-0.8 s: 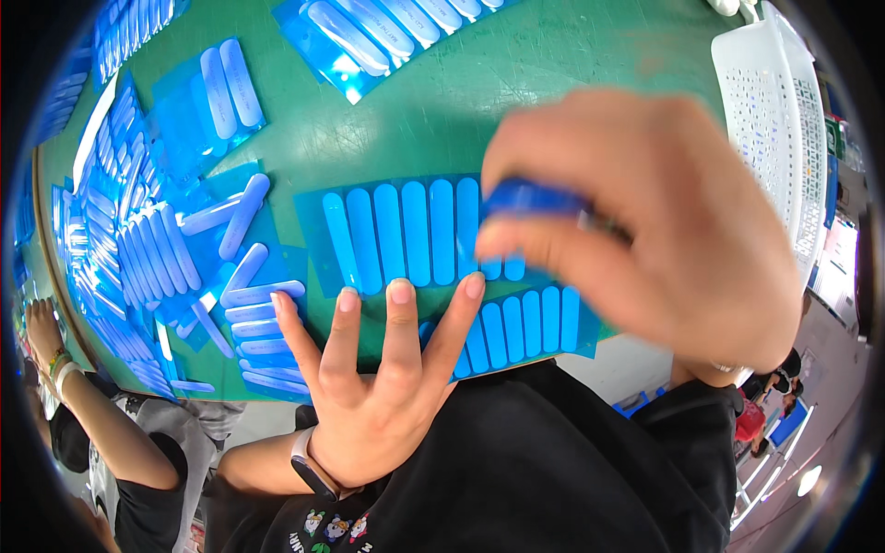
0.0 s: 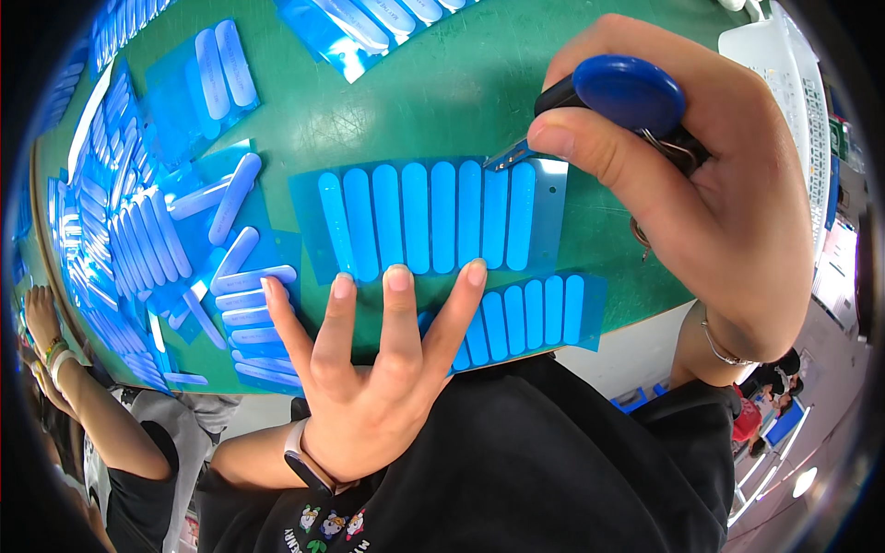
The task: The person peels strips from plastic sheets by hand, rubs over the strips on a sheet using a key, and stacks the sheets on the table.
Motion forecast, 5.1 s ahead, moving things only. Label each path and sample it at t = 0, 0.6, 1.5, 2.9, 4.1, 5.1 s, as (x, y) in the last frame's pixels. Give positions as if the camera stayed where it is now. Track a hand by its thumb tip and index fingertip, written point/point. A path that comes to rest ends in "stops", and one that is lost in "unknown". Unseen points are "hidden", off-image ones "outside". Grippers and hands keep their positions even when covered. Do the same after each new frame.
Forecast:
bunch of keys with blue and black fobs: (615, 104) (690, 132) (707, 141) (720, 215) stops
blue plastic sheet with eight strips: (429, 218) (429, 218) (429, 218) (430, 222) (424, 128) (165, 232)
blue sheet partly filled with strips: (260, 336) (260, 336) (260, 336) (260, 336) (260, 336) (294, 276)
left hand: (424, 320)/(465, 282) (430, 320)/(464, 282) (482, 353)/(463, 280) (394, 309)/(393, 267) (337, 243)/(293, 136) (355, 372)/(309, 333)
right hand: (545, 142)/(581, 123) (615, 144)/(631, 113) (652, 155)/(666, 76) (463, 310)/(494, 183) (582, 135)/(562, 111) (458, 136)/(439, 71)

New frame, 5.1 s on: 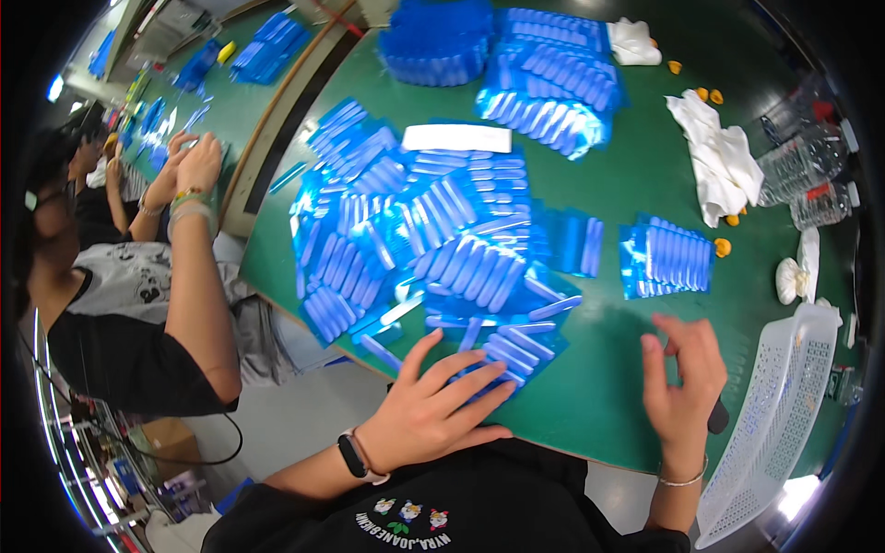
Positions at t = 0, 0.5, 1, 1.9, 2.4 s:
blue plastic sheet with eight strips: (473, 270) (473, 270) (499, 295) (560, 308) (578, 297)
blue sheet partly filled with strips: (517, 354) (524, 388) (540, 393) (560, 397) (533, 390)
blue sheet with two angled strips: (549, 299) (578, 349) (582, 372) (588, 410) (588, 410)
left hand: (499, 427)/(504, 388) (483, 436)/(509, 411) (488, 379)/(495, 323) (537, 440)/(569, 418) (528, 461)/(564, 432)
right hand: (645, 342)/(658, 318) (565, 424)/(570, 392) (545, 359)/(553, 311) (581, 352)/(603, 280) (610, 337)/(629, 284)

